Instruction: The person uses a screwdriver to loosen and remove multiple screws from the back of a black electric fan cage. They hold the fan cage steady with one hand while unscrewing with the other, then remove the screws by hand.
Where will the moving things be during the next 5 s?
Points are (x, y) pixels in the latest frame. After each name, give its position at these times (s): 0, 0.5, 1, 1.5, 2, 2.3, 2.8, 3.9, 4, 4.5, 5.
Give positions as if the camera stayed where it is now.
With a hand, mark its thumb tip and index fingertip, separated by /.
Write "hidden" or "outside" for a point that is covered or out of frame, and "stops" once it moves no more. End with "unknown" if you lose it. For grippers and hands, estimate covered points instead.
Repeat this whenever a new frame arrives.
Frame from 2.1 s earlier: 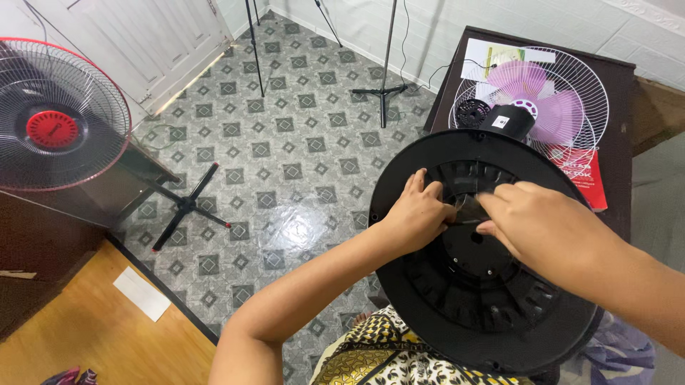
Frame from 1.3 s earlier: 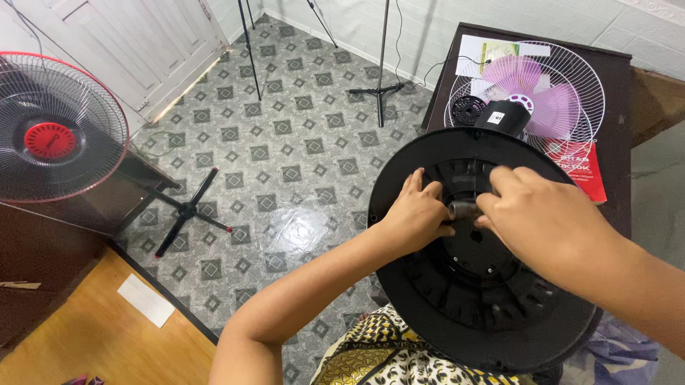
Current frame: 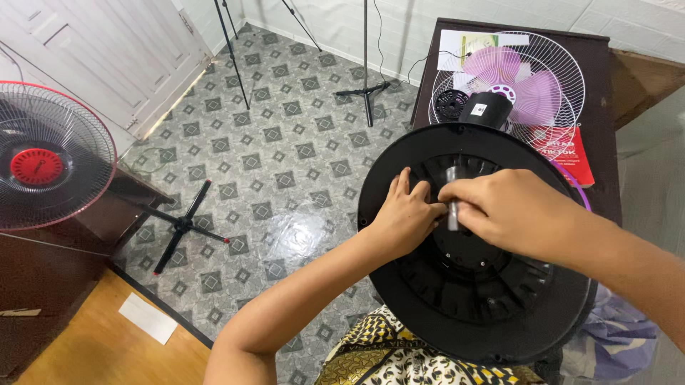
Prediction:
T-shaped metal screwdriver with socket handle: (453, 203) (443, 217) (448, 209) (442, 196) (456, 190) (462, 200) (469, 222) (459, 192) (451, 195) (514, 214) (476, 235)
left hand: (435, 225)/(442, 210) (442, 228)/(442, 209) (429, 220)/(440, 204) (434, 225)/(437, 208) (427, 224)/(436, 203) (424, 226)/(433, 208) (424, 225)/(438, 207) (427, 228)/(437, 204) (430, 229)/(441, 194) (423, 229)/(437, 175) (364, 221)/(340, 182)
right hand: (450, 210)/(438, 196) (449, 234)/(460, 213) (456, 216)/(439, 194) (464, 213)/(460, 195) (460, 199)/(446, 181) (479, 196)/(469, 181) (447, 207)/(436, 193) (463, 210)/(454, 159) (452, 208)/(445, 171) (530, 223)/(542, 207) (483, 267)/(475, 246)

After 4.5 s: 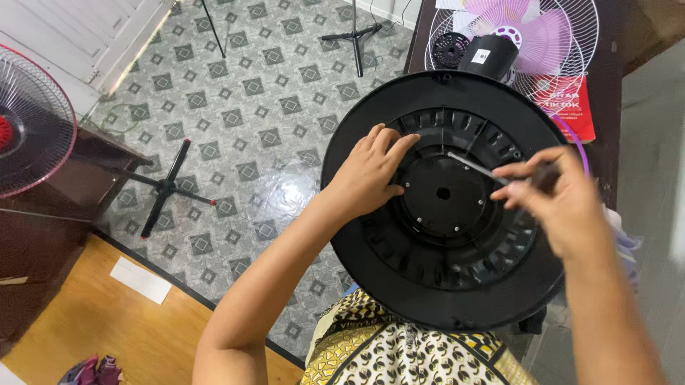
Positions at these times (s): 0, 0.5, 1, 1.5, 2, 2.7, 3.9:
round black plastic fan base: (447, 199) (446, 196) (434, 199) (430, 197) (428, 194) (427, 193) (437, 192)
T-shaped metal screwdriver with socket handle: (495, 175) (454, 199) (451, 181) (437, 175) (424, 177) (459, 186) (447, 171)
left hand: (400, 193)/(416, 134) (337, 186)/(310, 144) (327, 181)/(321, 137) (327, 176)/(321, 134) (327, 172)/(320, 129) (346, 227)/(321, 179) (341, 182)/(333, 132)
right hand: (510, 185)/(524, 167) (460, 232)/(453, 210) (499, 200)/(461, 180) (478, 189)/(445, 173) (460, 182)/(449, 175) (474, 183)/(468, 179) (488, 183)/(462, 171)

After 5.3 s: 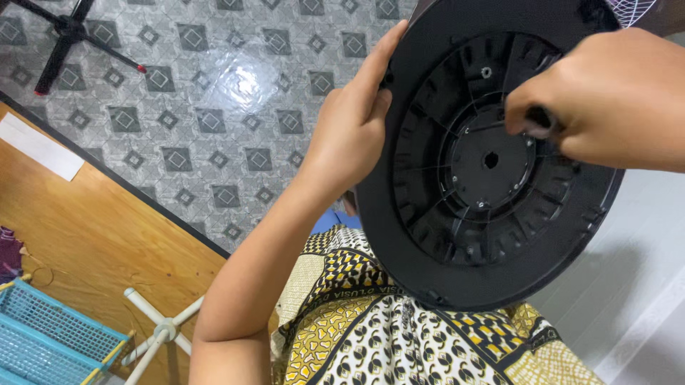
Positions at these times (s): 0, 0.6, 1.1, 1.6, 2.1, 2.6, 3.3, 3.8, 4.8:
round black plastic fan base: (490, 156) (491, 163) (490, 152) (488, 152) (489, 149) (485, 142) (485, 156) (487, 144) (491, 149)
T-shaped metal screwdriver with socket handle: (512, 124) (527, 128) (515, 128) (509, 126) (506, 130) (490, 138) (511, 125) (515, 135) (515, 126)
left hand: (384, 98)/(395, 24) (367, 135)/(367, 61) (367, 96)/(377, 27) (370, 87)/(375, 25) (368, 87)/(372, 26) (368, 88)/(370, 20) (394, 96)/(406, 22) (372, 94)/(372, 28) (381, 99)/(383, 42)
right hand: (556, 125)/(520, 124) (549, 152)/(529, 127) (567, 165)/(530, 130) (560, 162)/(525, 126) (539, 166)/(521, 134) (520, 173)/(510, 144) (565, 146)/(529, 126) (549, 184)/(528, 149) (559, 162)/(528, 132)

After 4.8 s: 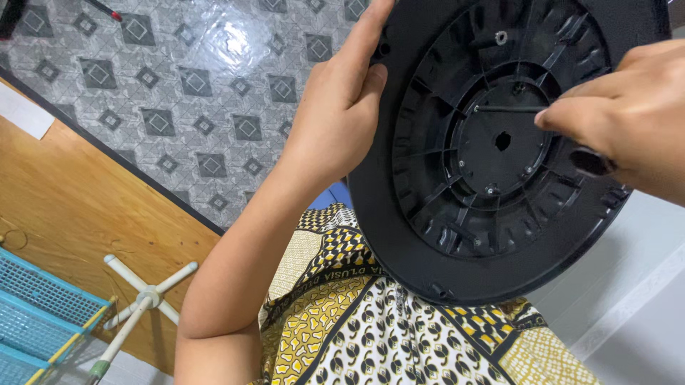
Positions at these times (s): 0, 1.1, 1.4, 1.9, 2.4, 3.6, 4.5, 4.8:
round black plastic fan base: (505, 139) (525, 127) (501, 135) (503, 133) (506, 134) (513, 136) (509, 128) (515, 123)
T-shaped metal screwdriver with socket handle: (529, 109) (553, 124) (554, 117) (554, 102) (549, 102) (537, 111) (540, 108) (553, 97)
left hand: (378, 72)/outside (391, 162)/(378, 75) (381, 55)/outside (406, 17)/outside (410, 11)/outside (428, 23)/outside (429, 24)/outside (417, 20)/outside
right hand: (575, 153)/(544, 117) (576, 129)/(566, 122) (586, 148)/(562, 105) (602, 143)/(575, 107) (599, 146)/(568, 110) (592, 161)/(574, 145) (589, 119)/(549, 120) (588, 113)/(559, 109)

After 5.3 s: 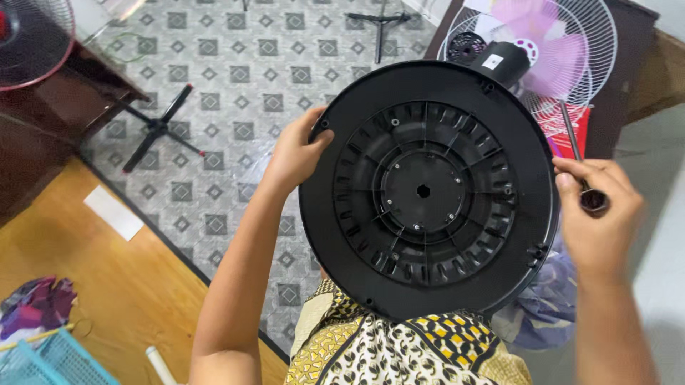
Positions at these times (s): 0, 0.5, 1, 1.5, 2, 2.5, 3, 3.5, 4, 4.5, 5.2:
round black plastic fan base: (427, 190) (426, 192) (411, 189) (427, 135) (418, 129) (429, 153) (437, 157) (418, 214) (419, 211) (424, 218) (430, 215)
T-shaped metal screwdriver with socket handle: (576, 153) (567, 176) (551, 188) (589, 165) (551, 242) (553, 285) (605, 218) (568, 235) (562, 222) (566, 231) (568, 238)
small silver screw: hidden hidden hidden hidden hidden hidden (227, 190) hidden hidden hidden (464, 166)
left hand: (333, 133)/(330, 106) (322, 151)/(305, 129) (302, 148)/(286, 141) (288, 170)/(283, 154) (341, 164)/(354, 155) (372, 153)/(379, 148) (228, 202)/(243, 182) (408, 150)/(419, 141) (426, 167)/(429, 187) (455, 159)/(470, 145) (456, 166)/(457, 162)
right hand: (562, 178)/(555, 164) (559, 178)/(567, 160) (513, 193)/(514, 176) (537, 155)/(567, 140) (514, 204)/(531, 204) (533, 231)/(546, 236) (560, 200)/(569, 190) (529, 228)/(528, 218) (526, 220)/(524, 212) (530, 228)/(528, 217) (531, 231)/(530, 219)

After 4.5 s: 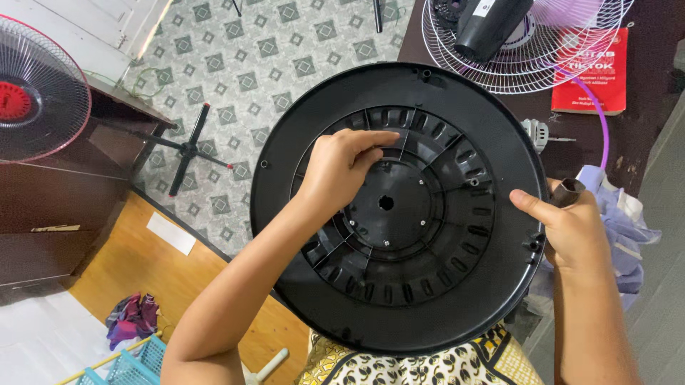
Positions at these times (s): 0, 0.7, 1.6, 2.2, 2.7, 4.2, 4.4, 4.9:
T-shaped metal screwdriver with socket handle: (565, 194) (565, 203) (561, 203) (579, 155) (431, 159) (433, 163) (433, 162) (431, 167)
small silver screw: hidden (396, 157) (399, 161) hidden hidden hidden hidden (379, 165)
left hand: (379, 154)/(393, 133) (387, 158)/(384, 155) (387, 175)/(399, 161) (374, 167)/(387, 151) (375, 171)/(383, 158) (364, 173)/(380, 161) (364, 174)/(381, 161) (371, 170)/(379, 162)
right hand: (516, 198)/(519, 183) (514, 204)/(517, 186) (512, 201)/(513, 186) (528, 179)/(555, 182) (444, 193)/(435, 169) (444, 192)/(438, 170) (445, 191)/(438, 169) (444, 198)/(434, 173)

